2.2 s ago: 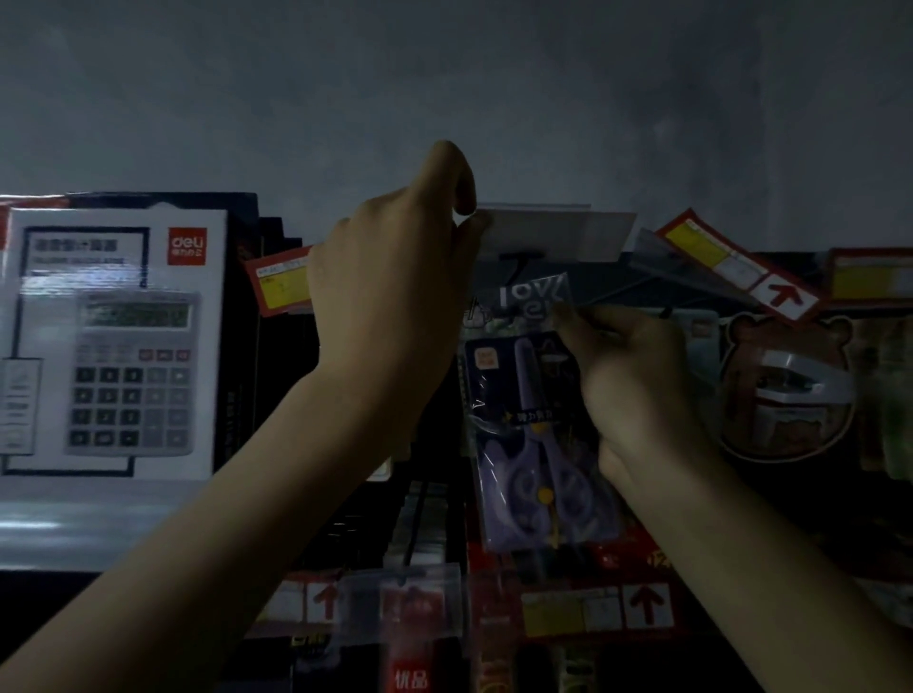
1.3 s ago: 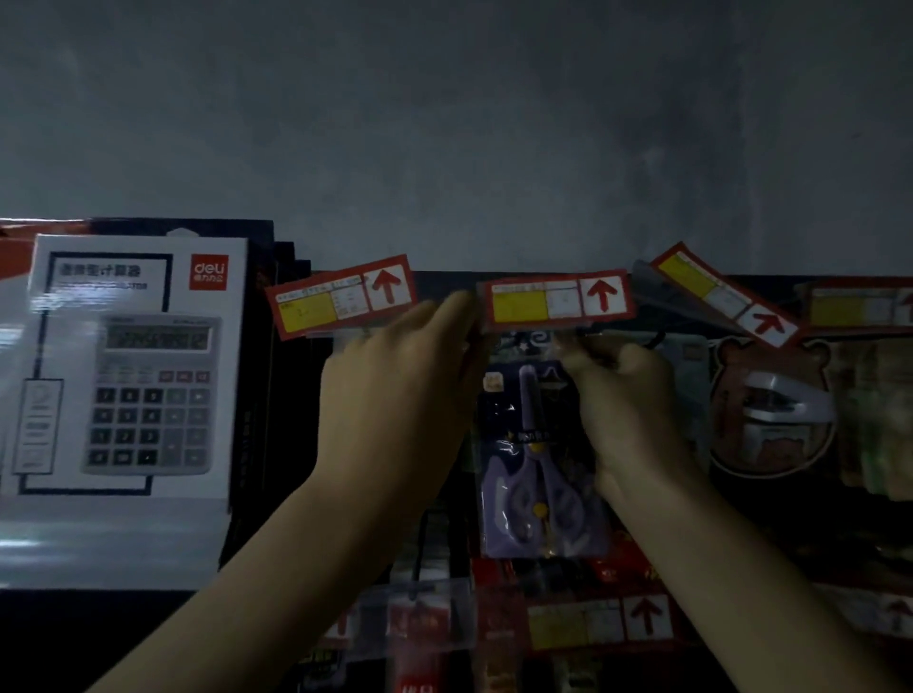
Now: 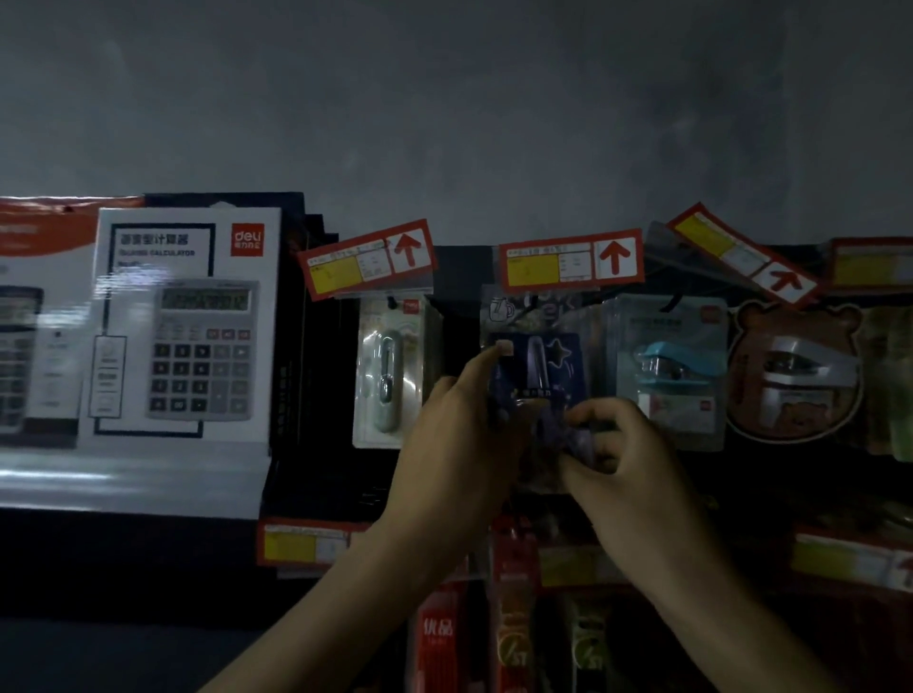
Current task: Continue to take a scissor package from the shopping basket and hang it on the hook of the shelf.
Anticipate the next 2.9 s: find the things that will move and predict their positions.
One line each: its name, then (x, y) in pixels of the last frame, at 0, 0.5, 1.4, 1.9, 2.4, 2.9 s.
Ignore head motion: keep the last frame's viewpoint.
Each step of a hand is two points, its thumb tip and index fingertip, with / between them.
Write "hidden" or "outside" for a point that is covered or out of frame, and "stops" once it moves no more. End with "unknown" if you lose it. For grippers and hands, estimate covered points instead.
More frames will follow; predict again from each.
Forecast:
purple scissors package: (538, 393) (524, 374) (525, 365) (520, 360) stops
left hand: (531, 405)/(504, 331) (506, 452)/(509, 378) (562, 390)/(548, 318) (572, 362)/(537, 302) (564, 361)/(527, 309) (558, 364)/(525, 314)
right hand: (540, 447)/(560, 417) (537, 433)/(536, 386) (562, 489)/(555, 480) (562, 474)/(593, 511) (566, 469)/(587, 509) (586, 482)/(583, 512)

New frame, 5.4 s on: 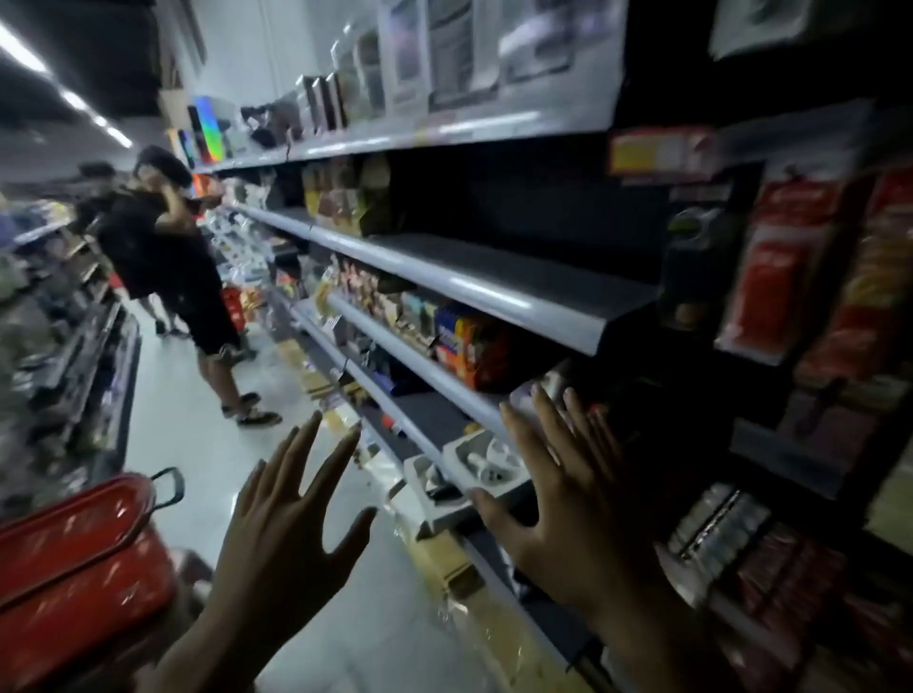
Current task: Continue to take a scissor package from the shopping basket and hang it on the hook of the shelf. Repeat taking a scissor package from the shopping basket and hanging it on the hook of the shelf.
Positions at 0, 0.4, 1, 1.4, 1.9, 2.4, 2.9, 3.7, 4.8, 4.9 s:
purple scissors package: hidden hidden hidden hidden hidden hidden hidden (65, 585) outside outside
right hand: (479, 479)/(509, 399) (223, 591)/(272, 507) (15, 642)/(52, 572) (35, 570)/(51, 533) (51, 531)/(57, 518) (61, 528)/(71, 525) (72, 587)/(84, 582) (85, 569)/(91, 570) (76, 594)/(86, 591) (74, 605)/(81, 601)

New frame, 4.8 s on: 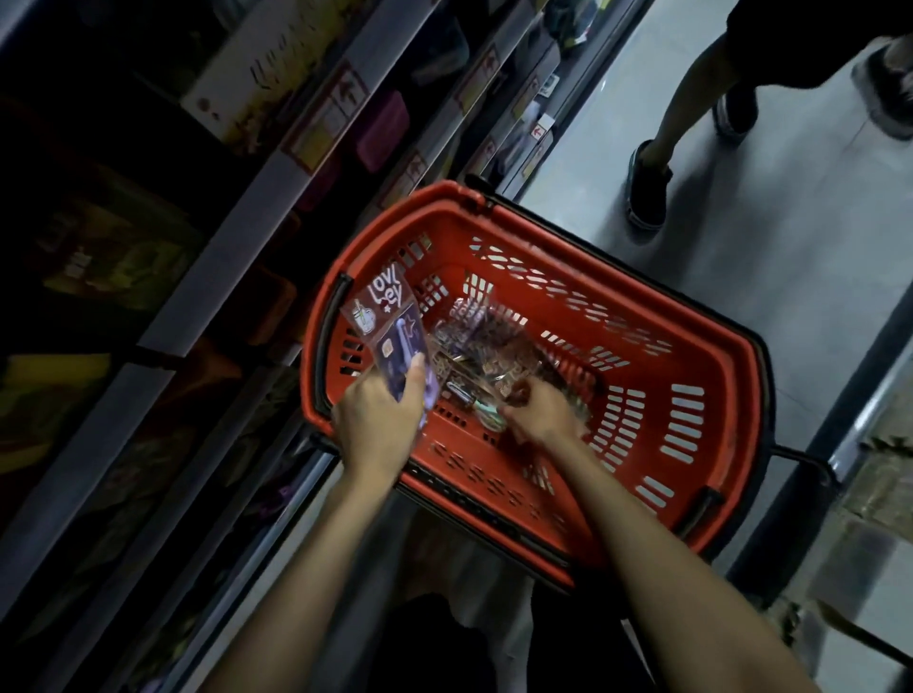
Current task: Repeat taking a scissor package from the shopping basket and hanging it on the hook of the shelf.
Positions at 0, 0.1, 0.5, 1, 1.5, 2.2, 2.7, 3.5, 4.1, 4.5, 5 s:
purple scissors package: (399, 343) (394, 340) (402, 341) (418, 351) (483, 406) hidden hidden hidden hidden hidden hidden
mint green scissors package: (482, 389) (474, 383) (489, 372) (559, 377) (714, 543) hidden hidden hidden hidden hidden hidden
left hand: (411, 360)/(413, 394) (410, 359)/(412, 390) (415, 358)/(410, 381) (434, 365)/(424, 393) (496, 429)/(504, 436) unknown
right hand: (500, 407)/(511, 397) (488, 410)/(498, 393) (479, 411)/(483, 404) (571, 411)/(586, 381) (730, 543)/(710, 523) unknown

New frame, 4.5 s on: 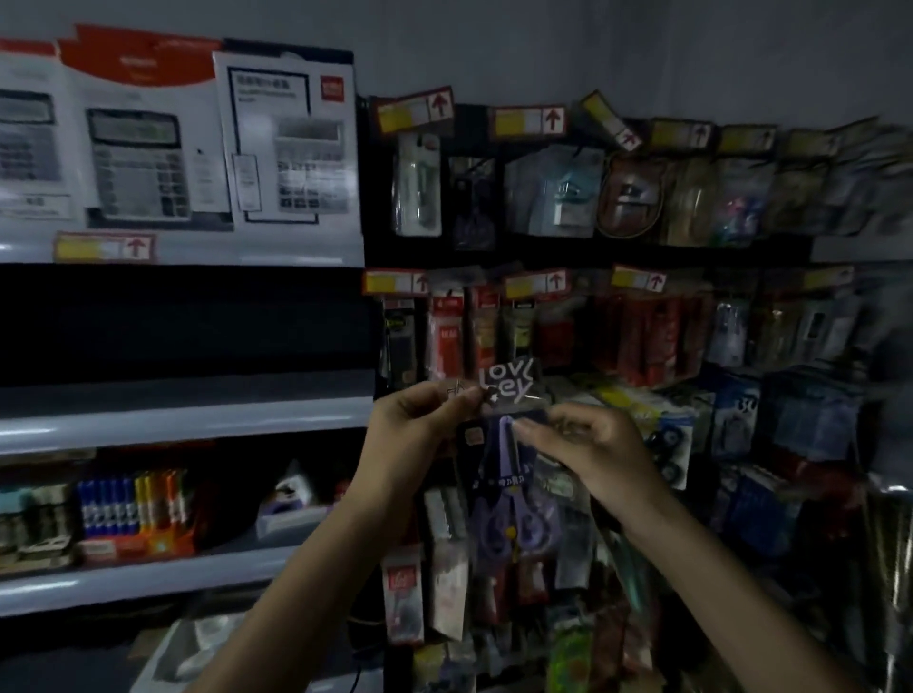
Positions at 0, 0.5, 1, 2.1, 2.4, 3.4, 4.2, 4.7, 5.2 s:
purple scissors package: (511, 469) (525, 318) (567, 253) (523, 200) (522, 198) (521, 197) (517, 198) (506, 199) (505, 197)
mint green scissors package: (516, 505) (596, 393) (620, 310) (568, 275) (565, 271) (571, 275) (584, 299) (577, 300) (596, 307)
red and yellow price tag in clear flip holder: (529, 121) (529, 121) (529, 121) (530, 100) (532, 103) (528, 125) stops
left hand: (471, 392)/(483, 402) (504, 246)/(512, 251) (506, 171)/(504, 151) (497, 88)/(499, 80) (498, 94)/(499, 88) (509, 201)/(499, 195) (504, 234)/(488, 208) (502, 232)/(501, 230) (517, 239)/(501, 204)
right hand: (518, 423)/(525, 444) (531, 312)/(523, 309) (570, 237)/(566, 240) (534, 175)/(521, 185) (532, 175)/(516, 186) (526, 182)/(521, 195) (534, 222)/(542, 216) (519, 227)/(534, 237) (524, 227)/(543, 248)

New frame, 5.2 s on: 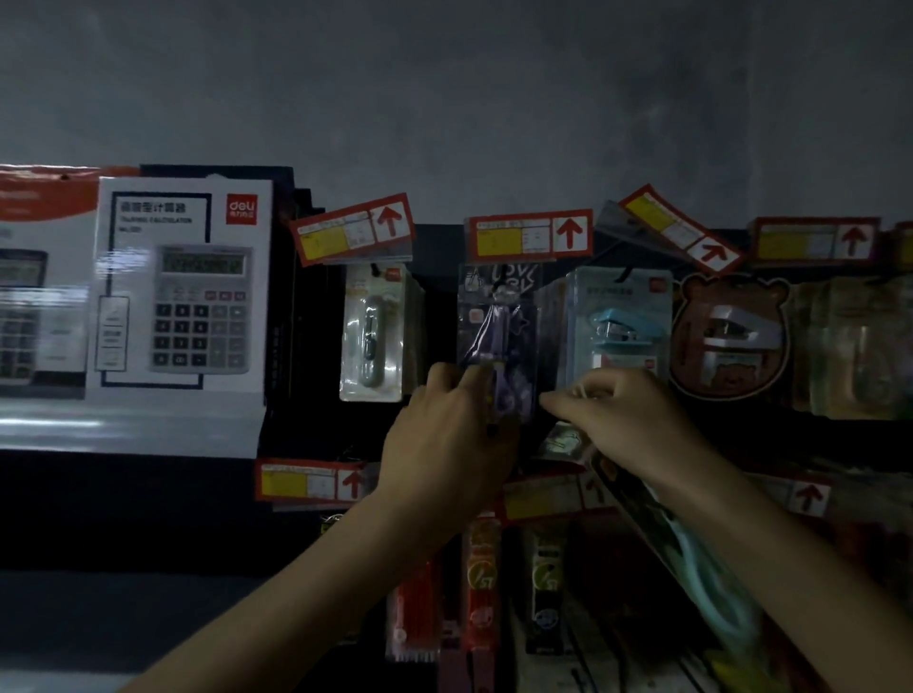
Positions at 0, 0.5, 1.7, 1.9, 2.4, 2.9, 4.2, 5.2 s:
mint green scissors package: (682, 557) (700, 557) (569, 437) (565, 439) (569, 455) (600, 519) (582, 457) (581, 458)
left hand: (519, 412)/(495, 353) (555, 319)/(517, 257) (483, 341)/(487, 256) (474, 340)/(481, 257) (486, 343)/(487, 321) (507, 325)/(474, 280) (534, 335)/(497, 288) (535, 337)/(501, 291)
right hand: (534, 391)/(571, 423) (563, 409)/(591, 445) (514, 324)/(520, 280) (503, 337)/(508, 290) (491, 353)/(491, 338) (532, 384)/(526, 338) (536, 432)/(536, 405) (528, 438)/(538, 418)

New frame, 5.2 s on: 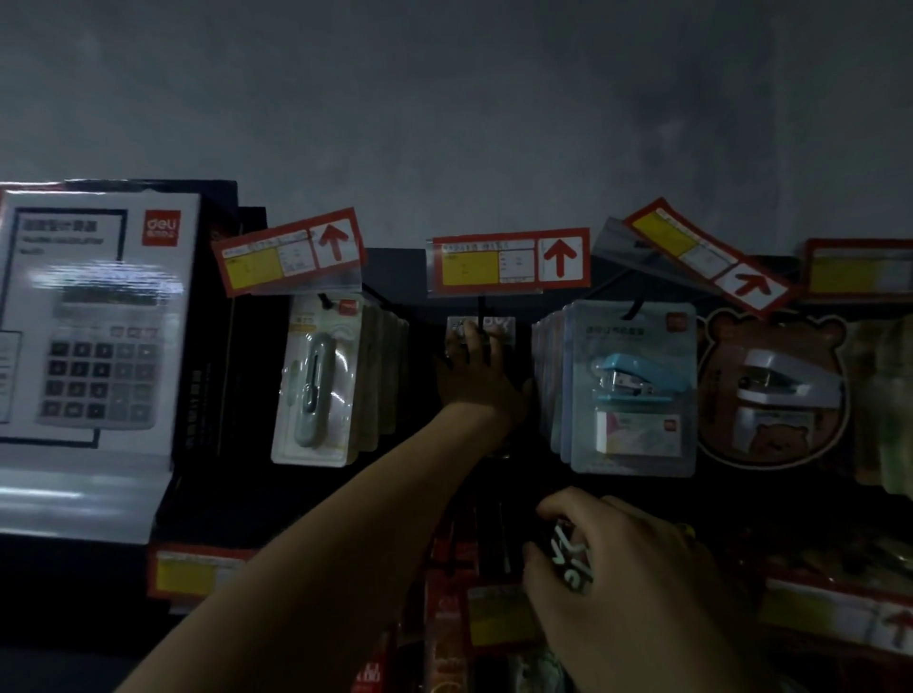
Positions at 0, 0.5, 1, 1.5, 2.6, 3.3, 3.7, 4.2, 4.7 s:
purple scissors package: (481, 374) (481, 370) (428, 396) (428, 396) (428, 396) hidden hidden hidden hidden
mint green scissors package: (573, 560) (572, 614) (620, 677) (510, 603) (524, 482) (492, 401) (494, 404) (486, 406) (502, 402)
red and yellow price tag in clear flip holder: (509, 261) (509, 261) (509, 261) (509, 261) (506, 259) (504, 223) (505, 222) (508, 240) (503, 257)
left hand: (530, 378)/(492, 324) (521, 403)/(493, 354) (433, 409)/(482, 443) (457, 492)/(484, 513) (434, 333)/(458, 230) (433, 202)/(445, 202) (431, 209)/(446, 209) (432, 229)/(445, 227) (519, 415)/(503, 334)
right hand: (502, 529)/(519, 496) (505, 495)/(536, 531) (606, 351)/(578, 490) (578, 359)/(524, 396) (536, 477)/(548, 446) (501, 400)/(506, 384) (499, 407)/(503, 391) (488, 408)/(492, 395) (501, 477)/(512, 438)

